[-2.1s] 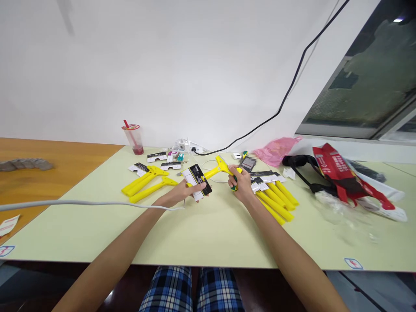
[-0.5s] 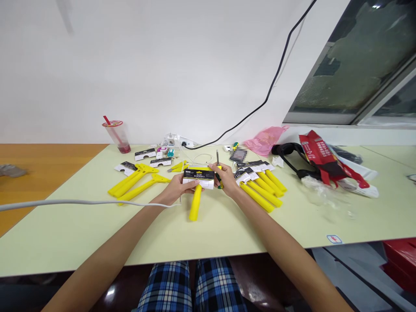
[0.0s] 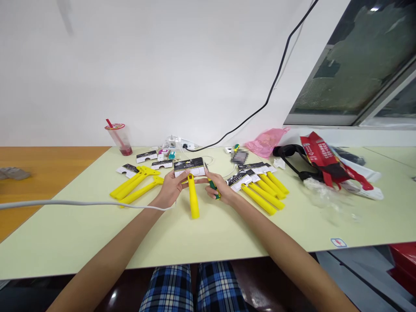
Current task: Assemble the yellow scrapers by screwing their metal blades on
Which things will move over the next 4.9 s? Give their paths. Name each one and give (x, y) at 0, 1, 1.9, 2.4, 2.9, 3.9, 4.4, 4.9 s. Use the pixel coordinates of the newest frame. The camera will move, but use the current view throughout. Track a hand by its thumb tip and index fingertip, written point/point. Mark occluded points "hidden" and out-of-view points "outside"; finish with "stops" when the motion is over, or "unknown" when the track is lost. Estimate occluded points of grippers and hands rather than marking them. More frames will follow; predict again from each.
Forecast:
yellow scraper: (192, 190) (195, 180) (197, 174) (201, 177) (242, 201) (245, 205) stops
black and white card sleeve: (189, 168) (185, 175) (186, 168) (190, 176) (232, 193) stops
green and yellow screwdriver: (212, 184) (203, 180) (209, 177) (212, 181) (253, 211) hidden hidden outside
clear plastic bag: (328, 198) (328, 198) (328, 198) (328, 198) (328, 198) (328, 198) (296, 234) (232, 305)
left hand: (192, 170)/(189, 169) (163, 158)/(181, 163) (171, 160)/(183, 168) (190, 173)/(187, 169) (232, 189)/(230, 184) (110, 229)/(119, 232) outside outside
right hand: (204, 169)/(200, 177) (194, 187)/(197, 183) (206, 179)/(206, 174) (208, 184)/(210, 179) (250, 211)/(254, 209) unknown

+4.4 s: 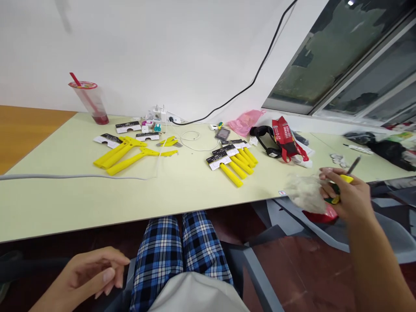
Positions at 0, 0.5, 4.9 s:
green and yellow screwdriver: hidden (255, 220) (317, 148)
clear plastic bag: (261, 186) (220, 224) (284, 165)
left hand: (112, 272)/(127, 263) (204, 262)/(206, 232) (160, 211)/(163, 217)

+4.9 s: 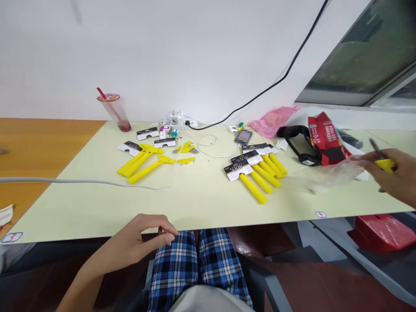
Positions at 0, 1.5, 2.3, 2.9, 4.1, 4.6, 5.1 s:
green and yellow screwdriver: (384, 162) (208, 166) (212, 161) (213, 161) (210, 161) stops
clear plastic bag: (325, 178) (317, 165) stops
yellow scraper: (151, 168) (188, 159) (207, 149) (205, 151) (200, 154) stops
yellow plastic clamp plate: (186, 161) (186, 161) (187, 162) (189, 163) (170, 144) (167, 144) (170, 146)
left hand: (171, 236)/(176, 241) (184, 147)/(183, 145) (191, 162)/(188, 160) (189, 165)/(190, 162) (173, 147)/(169, 144) (169, 142)/(168, 146) (174, 145)/(171, 147)
right hand: (355, 165)/(362, 162) (202, 151)/(202, 157) (204, 151)/(204, 148) (204, 151)/(204, 148) (201, 155)/(200, 153) stops

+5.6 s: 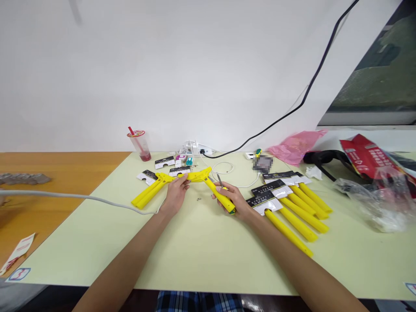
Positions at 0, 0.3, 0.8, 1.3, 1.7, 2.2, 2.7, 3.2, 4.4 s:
yellow scraper: (214, 188) (214, 189) (213, 191) (221, 201) (226, 207) (230, 205) (231, 205) (231, 205) (227, 205)
yellow plastic clamp plate: (194, 176) (192, 172) (194, 175) (206, 185) (209, 193) (212, 192) stops
metal blade: hidden hidden (209, 180) (209, 180) (209, 180) (210, 179) (211, 178) (213, 166) (196, 190)
left hand: (189, 173)/(185, 176) (189, 174)/(185, 174) (190, 175)/(188, 176) (204, 185)/(199, 185) (205, 185)/(202, 187) (210, 184)/(212, 177) (209, 183)/(210, 175) (216, 160)/(213, 160) (202, 182)/(198, 180)
right hand: (215, 187)/(212, 184) (215, 189)/(212, 185) (214, 190)/(210, 187) (211, 192)/(213, 192) (210, 195)/(211, 195) (217, 193)/(215, 196) (217, 192)/(215, 195) (218, 191)/(215, 194) (211, 192)/(214, 193)

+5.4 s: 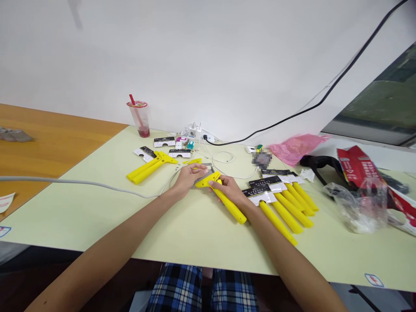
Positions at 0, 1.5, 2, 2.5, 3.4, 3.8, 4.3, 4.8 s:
green and yellow screwdriver: (218, 178) (223, 171) (223, 171) (222, 170) (221, 170) (221, 170) (222, 169) (225, 175)
yellow plastic clamp plate: (208, 180) (215, 174) stops
metal blade: (203, 177) (209, 171) (210, 171) hidden hidden hidden hidden (210, 173)
left hand: (210, 171)/(206, 169) (212, 168)/(212, 171) stops
right hand: (207, 183)/(210, 184) (212, 176)/(215, 179) (214, 173)/(215, 178) (212, 176)/(215, 180) (211, 178)/(216, 184) (210, 181)/(215, 188) (211, 179)/(214, 181) (212, 177)/(216, 179)

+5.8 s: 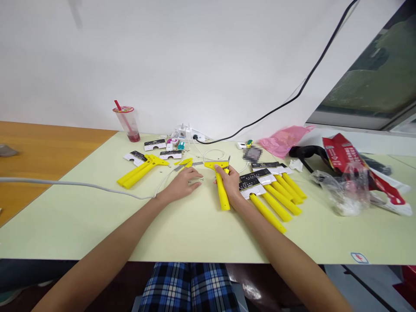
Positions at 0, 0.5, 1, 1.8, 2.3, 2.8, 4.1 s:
green and yellow screwdriver: (227, 169) (229, 169) (235, 166) (217, 172) (232, 165) (237, 165) (211, 178)
yellow scraper: (220, 184) (223, 183) (227, 181) (219, 189) (226, 181) (229, 178) (214, 195)
yellow plastic clamp plate: (216, 165) (220, 164) (224, 162) (209, 171) (221, 162) (227, 159) (200, 177)
metal blade: (216, 161) (220, 160) (224, 158) (208, 167) (221, 158) (227, 156) (200, 173)
left hand: (202, 181)/(204, 179) (200, 181)/(199, 183) (199, 177)/(197, 180) (200, 172)/(200, 175) (200, 174)/(201, 172) (219, 176)/(216, 176) (196, 170)/(195, 171)
right hand: (214, 164)/(219, 170) (217, 163)/(221, 169) (221, 160)/(226, 166) (204, 173)/(209, 176) (219, 161)/(223, 167) (226, 158)/(229, 164) (197, 180)/(200, 180)

